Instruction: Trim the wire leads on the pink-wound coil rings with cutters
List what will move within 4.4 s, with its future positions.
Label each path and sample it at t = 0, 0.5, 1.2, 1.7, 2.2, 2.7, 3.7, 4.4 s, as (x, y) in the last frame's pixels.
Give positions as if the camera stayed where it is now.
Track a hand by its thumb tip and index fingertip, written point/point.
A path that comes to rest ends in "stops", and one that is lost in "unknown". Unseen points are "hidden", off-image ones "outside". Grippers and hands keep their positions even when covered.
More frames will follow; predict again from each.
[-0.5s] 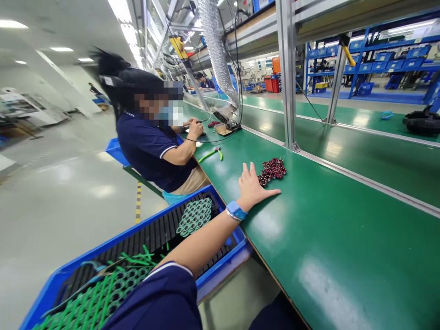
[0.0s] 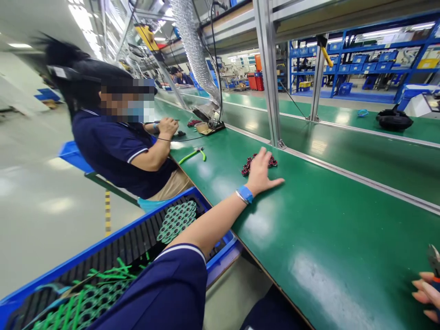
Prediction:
blue-handled wire cutters: hidden (430, 274) outside (435, 235) stops
small bunch of coil rings: outside outside outside outside outside outside (434, 291) (434, 291)
pink-wound coil ring: hidden hidden hidden hidden hidden hidden (404, 242) (382, 253)
left hand: (284, 181)/(270, 155) (292, 176)/(290, 164) (397, 287)/(420, 246) (389, 247)/(388, 208) unknown

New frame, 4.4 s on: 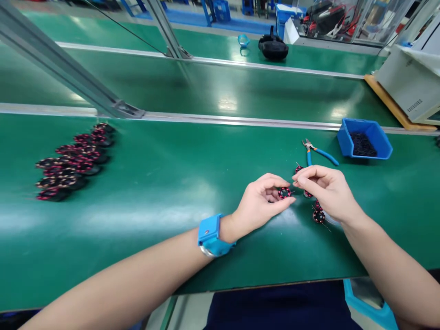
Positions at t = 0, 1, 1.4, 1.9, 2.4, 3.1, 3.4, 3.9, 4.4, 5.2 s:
pink-wound coil ring: (284, 192) (284, 187) (283, 186) (284, 188) (286, 192) (282, 191) (280, 182) (268, 164) stops
pink-wound coil ring: (298, 171) (298, 171) (298, 171) (298, 171) (298, 171) (298, 171) (298, 171) (298, 171) (294, 175) (290, 188)
left hand: (294, 202)/(291, 190) (295, 198)/(287, 187) (296, 198)/(287, 187) (296, 199)/(289, 187) (298, 206)/(290, 195) (294, 202)/(289, 195) (287, 189)/(281, 181) (309, 181)/(299, 170) (296, 177)/(294, 174) (295, 198)/(294, 186)
right hand: (295, 181)/(297, 186) (298, 179)/(298, 182) (298, 179)/(299, 183) (296, 189)/(296, 191) (297, 191)/(293, 197) (296, 196)/(285, 195) (316, 176)/(308, 166) (353, 151)/(353, 150) (362, 141)/(363, 141) (300, 179)/(301, 178)

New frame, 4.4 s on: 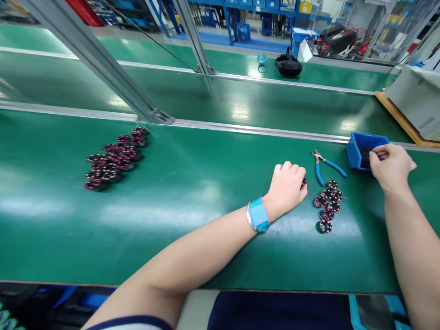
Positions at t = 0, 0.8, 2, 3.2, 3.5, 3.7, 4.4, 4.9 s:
pink-wound coil ring: (302, 182) (299, 193) (301, 196) (287, 177) (285, 173) stops
pink-wound coil ring: (320, 202) (320, 202) (320, 202) (320, 202) (320, 202) (320, 204) (306, 188) (300, 186)
left hand: (304, 185)/(303, 182) (303, 205)/(303, 193) (301, 209)/(303, 191) (290, 189)/(293, 172) (314, 217)/(315, 199) (322, 214)/(321, 203) (313, 199)/(307, 184) (314, 197)/(297, 187)
right hand: (371, 154)/(372, 154) (308, 186)/(310, 186) (312, 198)/(309, 202) (360, 159)/(361, 158) (363, 157)/(359, 157) (366, 148)/(363, 150) (319, 184)/(320, 188) (312, 186)/(315, 190)

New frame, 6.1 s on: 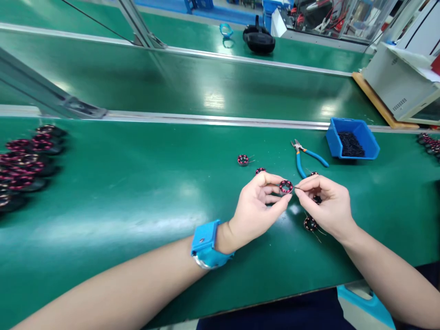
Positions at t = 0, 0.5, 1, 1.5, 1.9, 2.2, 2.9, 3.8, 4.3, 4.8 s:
pink-wound coil ring: (286, 187) (288, 189) (290, 195) (289, 194) (270, 185) (257, 179) stops
copper-wound coil ring: hidden hidden hidden (308, 189) (308, 189) (308, 189) (286, 200) (283, 196) stops
left hand: (292, 198)/(283, 185) (294, 201)/(287, 190) (294, 205)/(291, 198) (291, 203)/(292, 191) (287, 197)/(296, 182) (306, 199)/(311, 173) (294, 207)/(294, 198) (288, 203)/(291, 191) stops
right hand: (297, 193)/(299, 193) (302, 192)/(294, 195) (301, 195)/(290, 196) (312, 179)/(304, 170) (338, 146)/(340, 145) (345, 145)/(339, 143) (308, 193)/(307, 197) (301, 196)/(301, 199) (301, 197)/(301, 200) (299, 198)/(299, 203)

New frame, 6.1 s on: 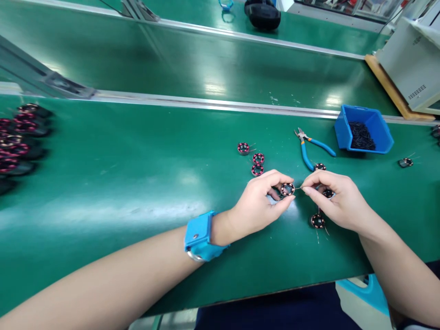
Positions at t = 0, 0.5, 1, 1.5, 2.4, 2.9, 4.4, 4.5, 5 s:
copper-wound coil ring: (287, 190) (289, 191) (285, 190) (265, 167) stops
copper-wound coil ring: (320, 168) (320, 168) (320, 168) (320, 168) (285, 199) (287, 199) hidden hidden (251, 176)
copper-wound coil ring: (326, 178) (326, 178) (326, 178) (326, 178) (326, 178) (326, 178) (326, 178) (326, 178) (317, 180)
left hand: (292, 198)/(296, 186) (295, 201)/(297, 189) (291, 195)/(292, 187) (314, 179)/(328, 160) (294, 209)/(291, 200) (294, 209)/(291, 200) (290, 185)/(295, 170) (306, 185)/(318, 168) (317, 190)/(317, 182)
right hand: (306, 190)/(306, 195) (302, 190)/(299, 196) (298, 197)/(286, 192) (346, 142)/(345, 141) (295, 183)/(298, 182) (290, 192)/(295, 188) (363, 137)/(361, 131) (353, 139)/(354, 139) (356, 136)/(351, 136)

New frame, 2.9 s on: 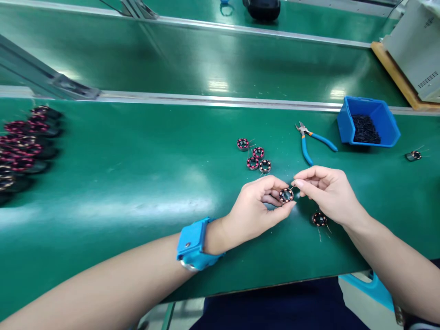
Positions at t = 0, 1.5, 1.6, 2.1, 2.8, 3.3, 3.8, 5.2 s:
copper-wound coil ring: (287, 194) hidden hidden (251, 172) stops
copper-wound coil ring: (327, 173) (327, 173) (327, 173) (317, 175) (293, 188) (294, 187) (294, 188) (283, 177)
left hand: (293, 205)/(291, 195) (289, 181)/(295, 165) (307, 181)/(319, 163) (318, 185)/(318, 177) (296, 201)/(294, 190) (297, 200)/(294, 190) (298, 200)/(296, 191) (282, 186)/(285, 176)
right hand: (289, 187)/(294, 183) (367, 130)/(365, 124) (356, 133)/(358, 132) (359, 129)/(355, 129) (312, 167)/(315, 167) (302, 175)/(306, 174) (299, 180)/(303, 178) (365, 132)/(362, 121)

